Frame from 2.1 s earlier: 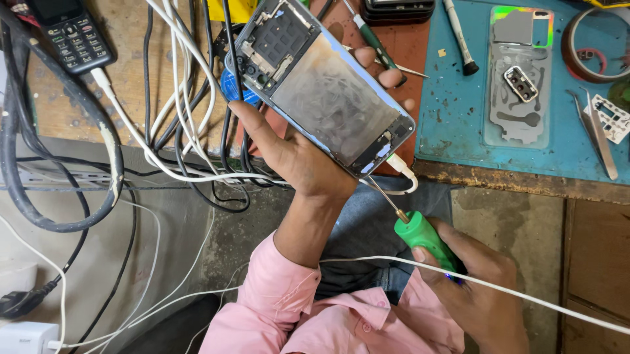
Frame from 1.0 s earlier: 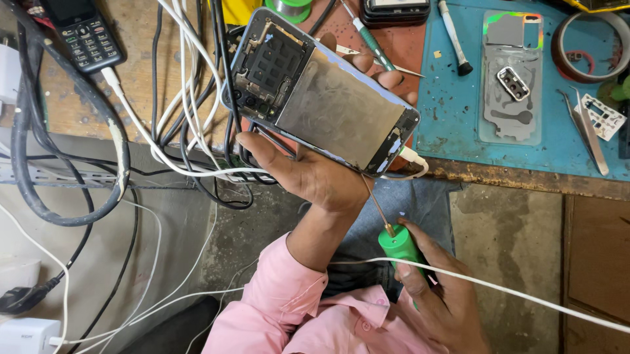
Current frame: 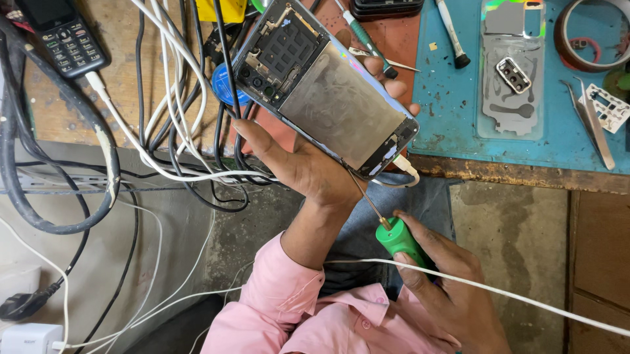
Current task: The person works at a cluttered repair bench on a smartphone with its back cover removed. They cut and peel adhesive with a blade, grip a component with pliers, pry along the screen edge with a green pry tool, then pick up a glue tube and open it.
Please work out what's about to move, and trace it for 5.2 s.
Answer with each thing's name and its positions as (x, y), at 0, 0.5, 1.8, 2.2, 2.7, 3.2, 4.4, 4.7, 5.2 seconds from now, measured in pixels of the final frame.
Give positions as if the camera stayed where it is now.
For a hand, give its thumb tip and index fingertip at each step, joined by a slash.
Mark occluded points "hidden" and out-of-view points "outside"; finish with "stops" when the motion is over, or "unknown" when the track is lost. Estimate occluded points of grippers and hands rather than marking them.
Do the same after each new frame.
smartphone with back cover removed: (325, 87) (324, 86) (326, 92) (321, 87) (324, 86) (325, 86) (402, 109) stops
green electric glue remover tool with metal rod: (400, 244) (399, 244) (403, 240) (394, 246) (396, 245) (393, 245) (455, 202) (448, 208) (447, 208)
left hand: (231, 132)/(339, 69) (230, 129)/(337, 66) (233, 120)/(343, 62) (231, 123)/(336, 63) (233, 123)/(335, 60) (232, 117)/(342, 65) (369, 72)/(434, 89) (373, 75)/(437, 93) (372, 77)/(439, 91)
right hand: (397, 261)/(402, 216) (398, 260)/(404, 216) (401, 255)/(406, 212) (395, 260)/(400, 219) (393, 258)/(399, 216) (393, 258)/(397, 218) (442, 224)/(458, 175) (442, 234)/(453, 183) (442, 232)/(453, 181)

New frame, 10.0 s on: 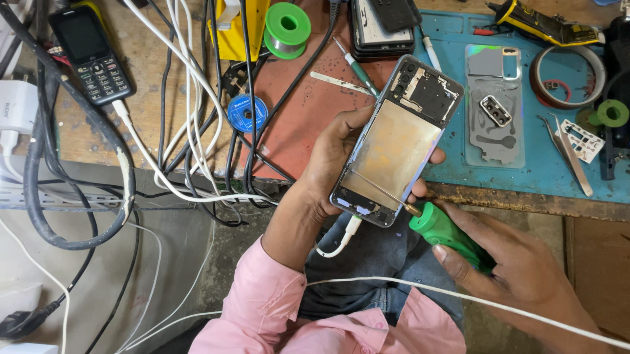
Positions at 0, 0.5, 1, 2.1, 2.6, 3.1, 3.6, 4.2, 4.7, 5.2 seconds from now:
smartphone with back cover removed: (397, 141) (396, 140) (397, 136) (407, 126) (408, 125) stops
green electric glue remover tool with metal rod: (441, 230) (439, 228) (442, 232) (443, 217) (442, 216) (442, 213) (442, 212) (440, 214) (440, 211) (443, 209)
left hand: (368, 104)/(431, 118) (368, 105)/(430, 118) (367, 104)/(428, 113) (362, 140)/(408, 111) (368, 144)/(405, 109) (372, 142)/(405, 109) (372, 148)/(403, 111) (364, 130)/(401, 110) (369, 143)/(402, 109) (386, 149)/(404, 110)
right hand: (440, 257)/(448, 208) (437, 253)/(446, 205) (438, 258)/(450, 213) (442, 243)/(457, 201) (442, 239)/(456, 200) (441, 236)/(453, 196) (440, 236)/(453, 197) (438, 237)/(454, 197) (437, 234)/(452, 196) (440, 231)/(453, 191)

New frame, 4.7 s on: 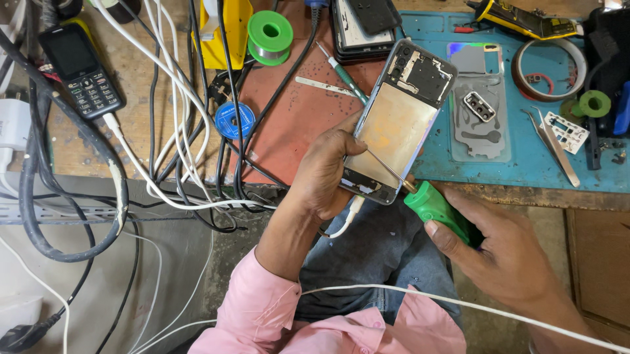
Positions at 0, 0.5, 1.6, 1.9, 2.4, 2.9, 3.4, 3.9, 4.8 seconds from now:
smartphone with back cover removed: (398, 122) (399, 121) (395, 118) (390, 115) (380, 104) (319, 91) (315, 93) (312, 97) (318, 110)
green electric glue remover tool with metal rod: (433, 208) (436, 206) (435, 226) (436, 223) (399, 242) (392, 253) (381, 247) (374, 243) (400, 266)
left hand: (359, 143)/(390, 109) (375, 149)/(392, 110) (324, 128)/(383, 106) (320, 128)/(383, 99) (307, 128)/(367, 91) (289, 113)/(334, 90) (261, 119)/(336, 81) (268, 121)/(329, 80) (279, 113)/(337, 77)
right hand: (431, 231)/(445, 193) (434, 228)/(445, 188) (435, 251)/(447, 205) (433, 246)/(449, 202) (396, 260)/(408, 218) (392, 267)/(393, 237) (374, 254)/(381, 224) (367, 252)/(374, 220) (397, 280)/(401, 239)

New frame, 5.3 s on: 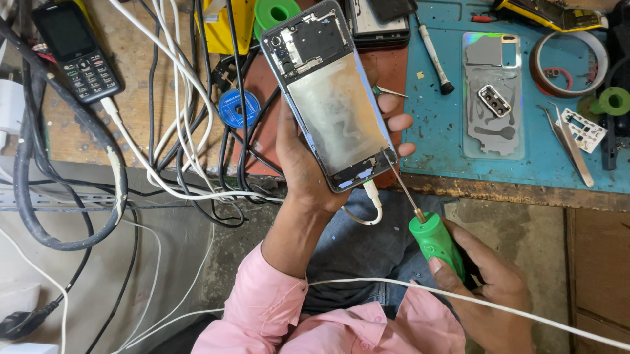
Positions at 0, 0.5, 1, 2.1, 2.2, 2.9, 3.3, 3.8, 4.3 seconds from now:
smartphone with back cover removed: (329, 96) (326, 93) (334, 96) (358, 135) (358, 135) (369, 148) (381, 159) (361, 145) (348, 134)
green electric glue remover tool with metal rod: (435, 243) (438, 248) (415, 252) (442, 180) (443, 178) (490, 167) (518, 147) (563, 125) (435, 109)
left hand: (281, 91)/(364, 84) (269, 94)/(364, 84) (277, 91)/(377, 82) (299, 104)/(390, 105) (301, 103)/(390, 100) (315, 104)/(403, 114) (339, 111)/(415, 135) (309, 100)/(398, 112) (293, 104)/(378, 98)
right hand: (434, 264)/(446, 222) (433, 270)/(448, 223) (412, 279)/(425, 228) (431, 201)/(459, 152) (431, 197)/(458, 149) (473, 187)/(509, 141) (503, 170)/(542, 116) (533, 149)/(562, 106) (424, 100)/(453, 71)

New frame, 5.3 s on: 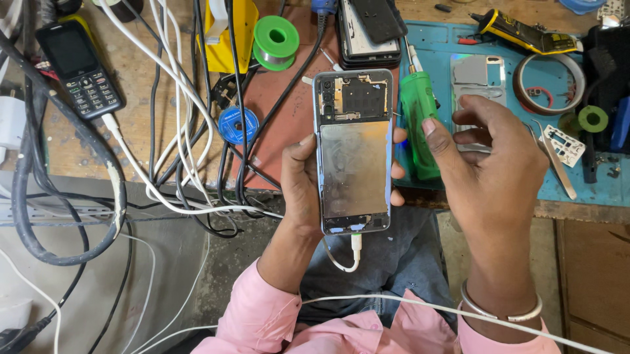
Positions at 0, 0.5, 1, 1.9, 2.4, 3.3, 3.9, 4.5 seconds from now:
smartphone with back cover removed: (354, 151) (342, 152) (350, 153) (335, 145) (330, 148) (314, 151) (319, 150) (355, 150)
left hand: (305, 128)/(377, 118) (297, 126)/(364, 128) (357, 154)/(326, 87) (307, 125)/(295, 86) (300, 126)/(290, 92) (268, 130)/(323, 91) (299, 136)/(313, 102) (340, 152)/(316, 97)
right hand: (428, 120)/(460, 100) (393, 185)/(410, 156) (385, 202)/(401, 160) (376, 181)/(393, 146) (404, 188)/(405, 161) (394, 223)/(401, 197) (390, 225)/(394, 190) (391, 208)/(400, 163)

